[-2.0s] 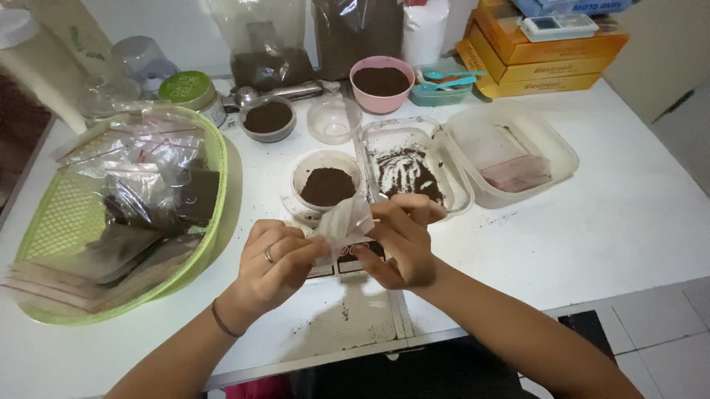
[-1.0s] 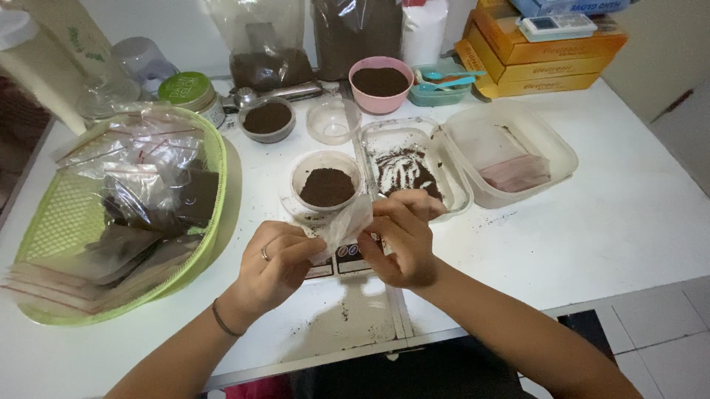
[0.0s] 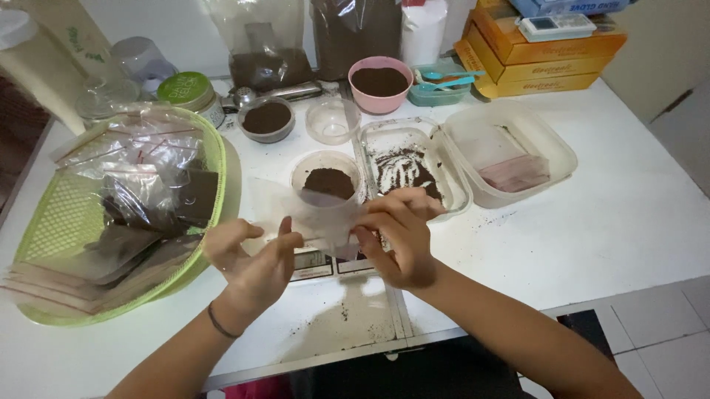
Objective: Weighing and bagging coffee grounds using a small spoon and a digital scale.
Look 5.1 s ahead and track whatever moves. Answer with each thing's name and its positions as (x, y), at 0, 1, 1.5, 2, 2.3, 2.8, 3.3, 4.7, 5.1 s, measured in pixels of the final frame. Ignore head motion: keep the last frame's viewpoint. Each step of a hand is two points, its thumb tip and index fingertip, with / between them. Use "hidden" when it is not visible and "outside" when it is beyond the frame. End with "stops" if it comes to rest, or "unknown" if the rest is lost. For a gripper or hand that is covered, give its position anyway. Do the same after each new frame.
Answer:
small clear zip bag: (311, 222) (328, 237) (328, 242) (320, 236) (321, 249) (315, 244) (289, 235) (282, 221) (282, 221)
small white plastic spoon: hidden hidden hidden hidden hidden hidden hidden (379, 173) (362, 180)
left hand: (291, 234)/(296, 241) (323, 240)/(329, 222) (317, 242)/(323, 236) (324, 241)/(352, 227) (318, 244)/(335, 220) (326, 258)/(333, 231) (311, 226)/(289, 196) (310, 220)/(281, 186) (310, 220)/(282, 186)
right hand: (358, 229)/(354, 228) (330, 251)/(334, 245) (347, 233)/(355, 248) (328, 241)/(323, 215) (324, 258)/(316, 247) (332, 247)/(313, 255) (376, 223)/(377, 208) (390, 180)/(389, 173) (379, 195)/(376, 189)

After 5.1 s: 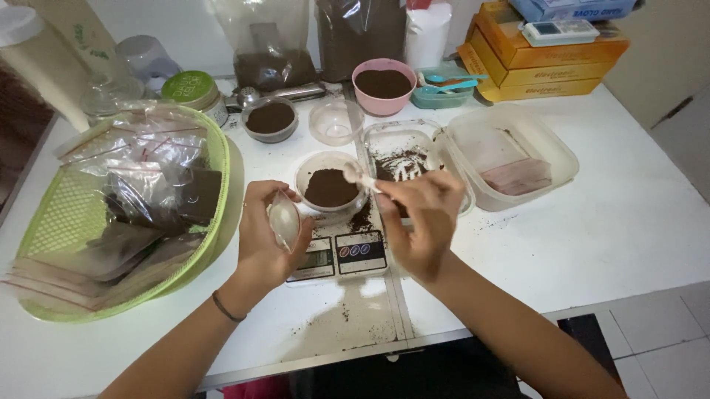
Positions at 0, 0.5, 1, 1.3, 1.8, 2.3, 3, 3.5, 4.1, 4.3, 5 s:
small white plastic spoon: (365, 181) (344, 190) (354, 182) (346, 188) (329, 195) (348, 190) (326, 204) (356, 178) (355, 180) (346, 187) (355, 177)
right hand: (381, 196)/(379, 190) (368, 191)/(366, 188) (379, 180)/(379, 173) (378, 186)/(374, 183) (361, 210)/(358, 208) (368, 190)/(369, 185) (357, 208)/(359, 202) (372, 183)/(372, 180) (376, 177)/(380, 172) (373, 187)/(375, 181) (372, 181)/(372, 180)

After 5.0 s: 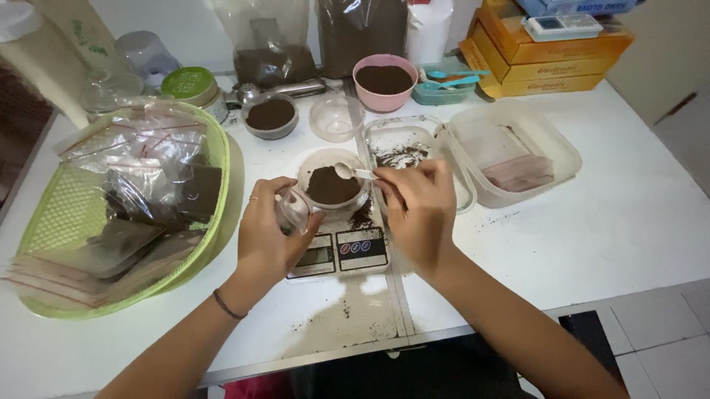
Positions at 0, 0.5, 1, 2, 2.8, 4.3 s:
small white plastic spoon: (357, 173) (355, 180) (333, 199) (350, 184) (326, 200) (330, 201)
right hand: (375, 177)/(374, 176) (375, 176)/(379, 172) (360, 198)/(361, 194) (368, 184)/(371, 176) (356, 204)/(354, 202) (355, 200)/(355, 196)

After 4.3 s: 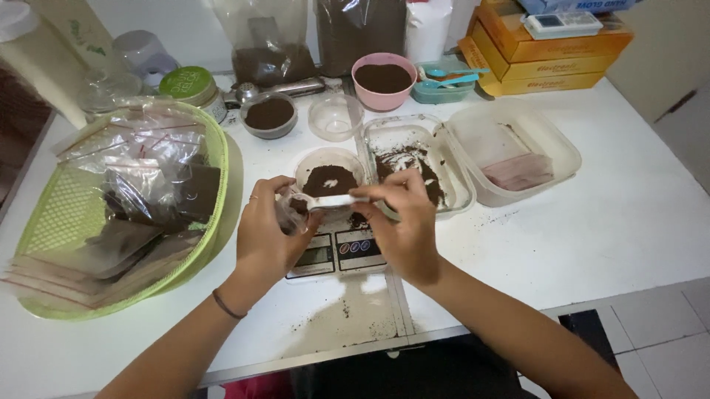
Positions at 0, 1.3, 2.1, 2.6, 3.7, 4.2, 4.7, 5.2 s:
small white plastic spoon: (328, 201) (352, 175) (338, 178) (353, 185) (330, 189) (349, 187) (356, 177) (336, 195)
right hand: (354, 200)/(354, 196) (374, 173)/(378, 164) (372, 190)/(361, 193) (372, 177)/(372, 175) (370, 201)/(361, 203) (373, 181)/(371, 177) (381, 170)/(377, 164) (363, 186)/(362, 183)

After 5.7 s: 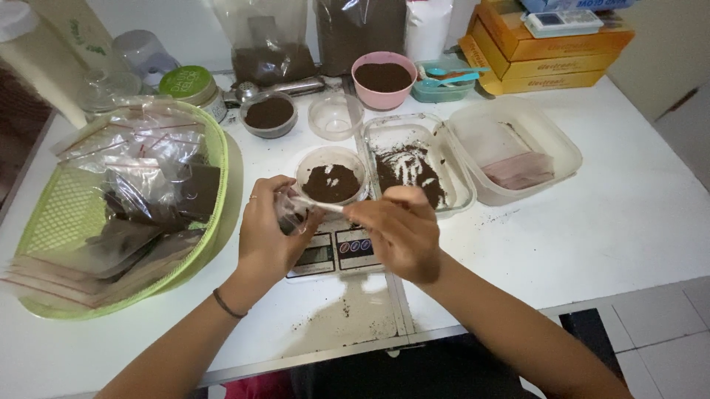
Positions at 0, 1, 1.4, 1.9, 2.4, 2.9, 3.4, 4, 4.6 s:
small white plastic spoon: (322, 205) (355, 175) (327, 198) (352, 180) (355, 179) (342, 190) (345, 180) (325, 205) (335, 193)
right hand: (354, 218)/(346, 216) (378, 172)/(376, 163) (353, 200)/(350, 196) (374, 177)/(370, 177) (382, 173)/(378, 165) (364, 182)/(364, 176) (372, 180)/(371, 178) (350, 204)/(351, 195) (364, 189)/(365, 185)

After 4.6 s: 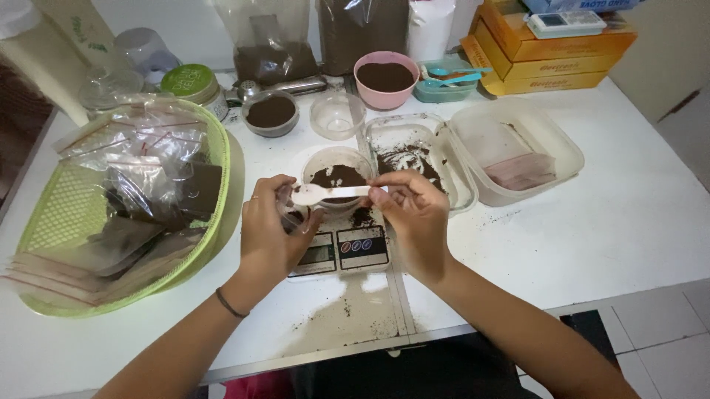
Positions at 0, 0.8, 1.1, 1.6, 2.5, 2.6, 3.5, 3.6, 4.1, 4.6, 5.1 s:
small white plastic spoon: (337, 193) (343, 178) (346, 188) (354, 180) (362, 190) (362, 189) (321, 200) (335, 186) (348, 189) (350, 184) (344, 174)
right hand: (367, 189)/(367, 185) (369, 183)/(363, 182) (370, 187)/(363, 183) (383, 176)/(376, 170) (389, 176)/(381, 183) (386, 175)/(379, 179) (353, 199)/(351, 196) (370, 187)/(365, 185) (367, 189)/(363, 183) (384, 179)/(379, 174) (375, 180)/(374, 178)

